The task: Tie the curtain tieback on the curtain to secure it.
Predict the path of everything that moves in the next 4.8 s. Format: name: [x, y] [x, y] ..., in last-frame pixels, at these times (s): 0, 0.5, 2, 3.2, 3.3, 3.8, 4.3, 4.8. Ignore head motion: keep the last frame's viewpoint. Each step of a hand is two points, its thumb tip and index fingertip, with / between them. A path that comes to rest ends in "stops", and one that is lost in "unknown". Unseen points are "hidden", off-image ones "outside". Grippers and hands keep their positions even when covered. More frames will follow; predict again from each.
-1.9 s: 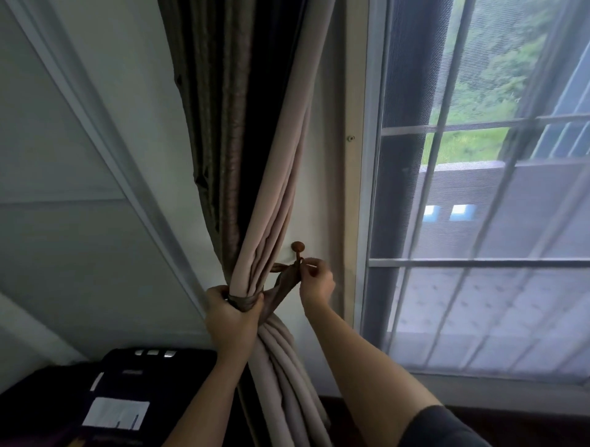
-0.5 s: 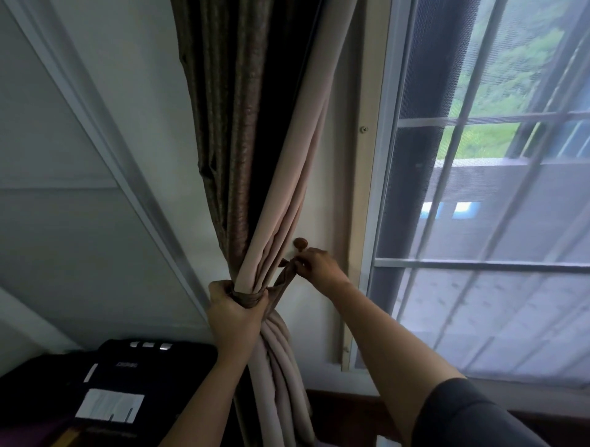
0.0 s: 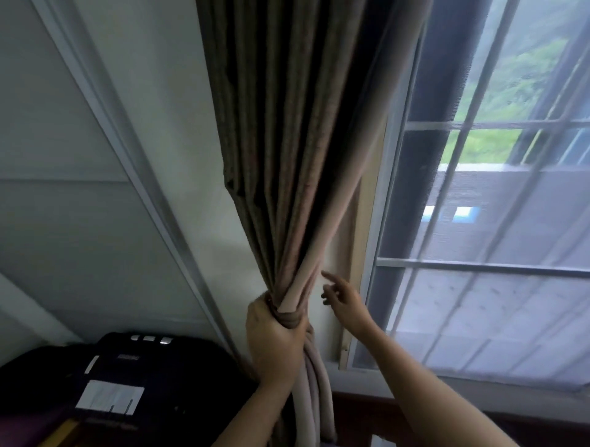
brown curtain: [290, 221] [338, 228] [337, 243] [328, 244] [328, 244] [329, 239] [346, 440] [346, 440]
brown fabric tieback: [288, 317] [337, 305] stops
left hand: [310, 311]/[282, 302] [337, 350]/[311, 318] [334, 356]/[327, 351] [329, 369]/[323, 359] [333, 364]/[322, 342] [322, 365]/[315, 359] [309, 421]/[303, 429] outside
right hand: [325, 288]/[317, 278] [380, 339]/[367, 303] [364, 352]/[365, 357] [360, 358]/[361, 346] [358, 353]/[357, 348] [368, 373]/[361, 366] outside outside

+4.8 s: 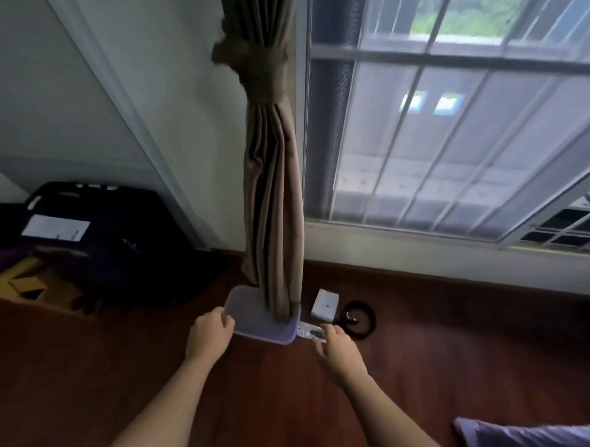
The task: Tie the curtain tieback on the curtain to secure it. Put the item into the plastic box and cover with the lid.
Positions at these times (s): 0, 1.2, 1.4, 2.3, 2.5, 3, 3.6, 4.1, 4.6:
purple plastic box: [261, 320] [261, 323] [252, 342] [326, 383] stops
translucent purple lid: [261, 314] [259, 319] [251, 338] [326, 379] [327, 379] [326, 381] [323, 375] [330, 376] [282, 342]
left hand: [227, 313]/[221, 307] [226, 324]/[217, 321] [216, 342]/[209, 344] [294, 387]/[284, 374] [305, 367]/[291, 343] [365, 416]/[354, 377] [362, 429]/[352, 399] [367, 415]/[352, 394] [299, 357]/[291, 335]
right hand: [313, 336]/[319, 324] [286, 334]/[299, 325] [280, 354]/[291, 344] [357, 403]/[369, 390] [367, 410]/[368, 392] [366, 409]/[368, 409] [368, 410]/[370, 410] [371, 412]/[371, 410] [369, 391]/[371, 379]

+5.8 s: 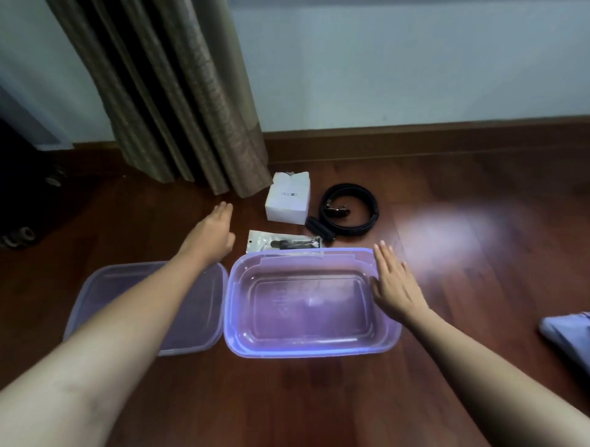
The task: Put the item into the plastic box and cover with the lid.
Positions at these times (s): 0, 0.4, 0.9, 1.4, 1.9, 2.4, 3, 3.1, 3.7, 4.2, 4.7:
small white carton: [288, 197] [292, 193] [292, 194] [310, 203] [279, 288] [277, 286] [295, 278] stops
coiled black belt: [348, 209] [348, 209] [348, 209] [348, 209] [348, 209] [348, 209] [348, 209] [348, 209] [350, 208] [349, 210] [356, 199]
left hand: [231, 230]/[229, 204] [303, 209]/[291, 191] [305, 208]/[292, 194] [293, 208]/[297, 199] [296, 318]/[279, 283] [281, 320]/[274, 275] [326, 213]/[327, 202] [336, 214]/[336, 202] [345, 204]/[334, 213] [336, 207]/[331, 209] [330, 201]/[336, 194]
right hand: [374, 275]/[381, 244] [375, 271]/[378, 245] [376, 271]/[377, 245] [376, 270]/[378, 245] [374, 275]/[377, 247] [374, 274]/[377, 245] [373, 271]/[377, 243] [373, 271]/[377, 244] [371, 271]/[375, 245] [371, 270]/[376, 244] [375, 263]/[375, 245]

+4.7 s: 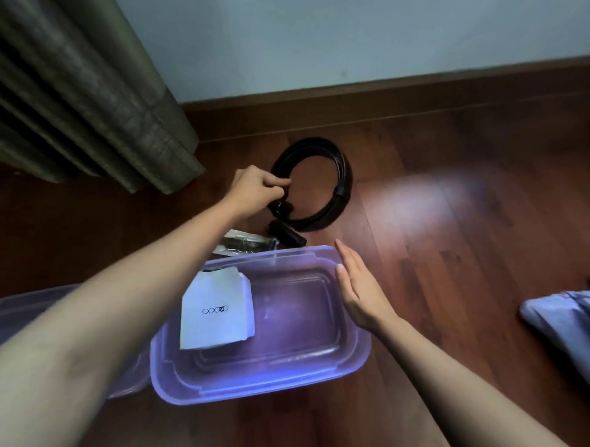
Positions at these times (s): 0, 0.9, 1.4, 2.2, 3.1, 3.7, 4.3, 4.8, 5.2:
coiled black belt: [310, 183] [309, 303] [307, 305] stops
small black cylinder: [288, 235] [288, 235] [288, 235] [288, 235] [293, 204] [312, 293] [304, 303] stops
flat white plastic packet with dark item: [242, 243] [242, 243] [242, 243] [242, 243] [242, 243] [242, 243] [241, 241] [242, 228] [259, 366]
left hand: [278, 189]/[286, 178] [275, 292]/[283, 289] [270, 298]/[278, 293] [246, 333]/[237, 270] [287, 216]/[283, 212] [315, 285]/[296, 282] [235, 242]/[244, 222] [245, 235]/[242, 194] [233, 368]/[267, 355]

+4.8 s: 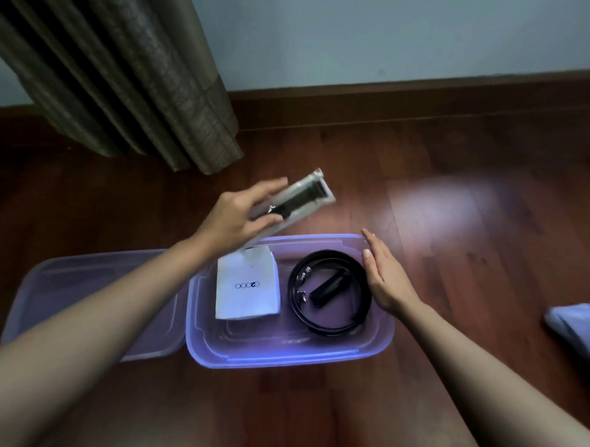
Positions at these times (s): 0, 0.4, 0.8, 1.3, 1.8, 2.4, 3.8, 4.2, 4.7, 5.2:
translucent purple lid: [97, 304] [97, 304] [97, 304] [97, 304] [101, 306] [88, 312] [291, 298] stops
flat white plastic packet with dark item: [284, 206] [286, 342] [283, 336] [263, 346] stops
left hand: [284, 215]/[284, 176] [261, 339]/[293, 332] [261, 335]/[278, 329] [134, 277]/[145, 254] [19, 320]/outside [24, 320]/outside [203, 307]/[187, 300] [208, 297]/[175, 281] [198, 255]/[196, 248] [198, 257]/[193, 242]
right hand: [365, 252]/[363, 230] [360, 252]/[364, 229] [356, 254]/[365, 228] [208, 215]/[225, 176] [116, 327]/[147, 280] [126, 327]/[141, 275] [352, 293]/[380, 254] [354, 283]/[383, 248] [356, 249]/[370, 230] [355, 251]/[368, 228]

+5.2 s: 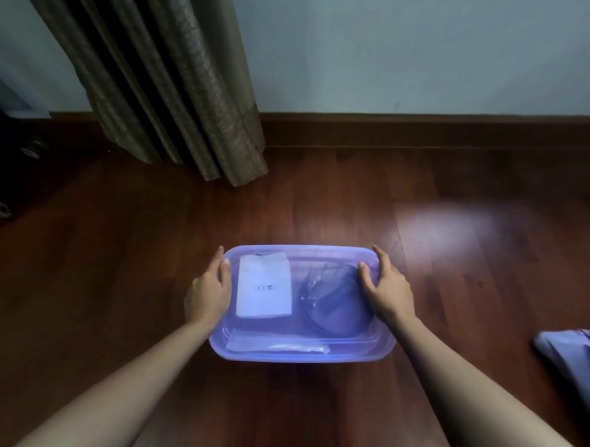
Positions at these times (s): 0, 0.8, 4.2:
purple plastic box: [302, 309] [290, 297] [82, 164]
translucent purple lid: [302, 301] [289, 289] [75, 153]
left hand: [225, 259]/[220, 245] [202, 278]/[200, 302] [22, 177]/[37, 191]
right hand: [363, 265]/[377, 245] [360, 273]/[383, 262] [100, 183]/[91, 159]

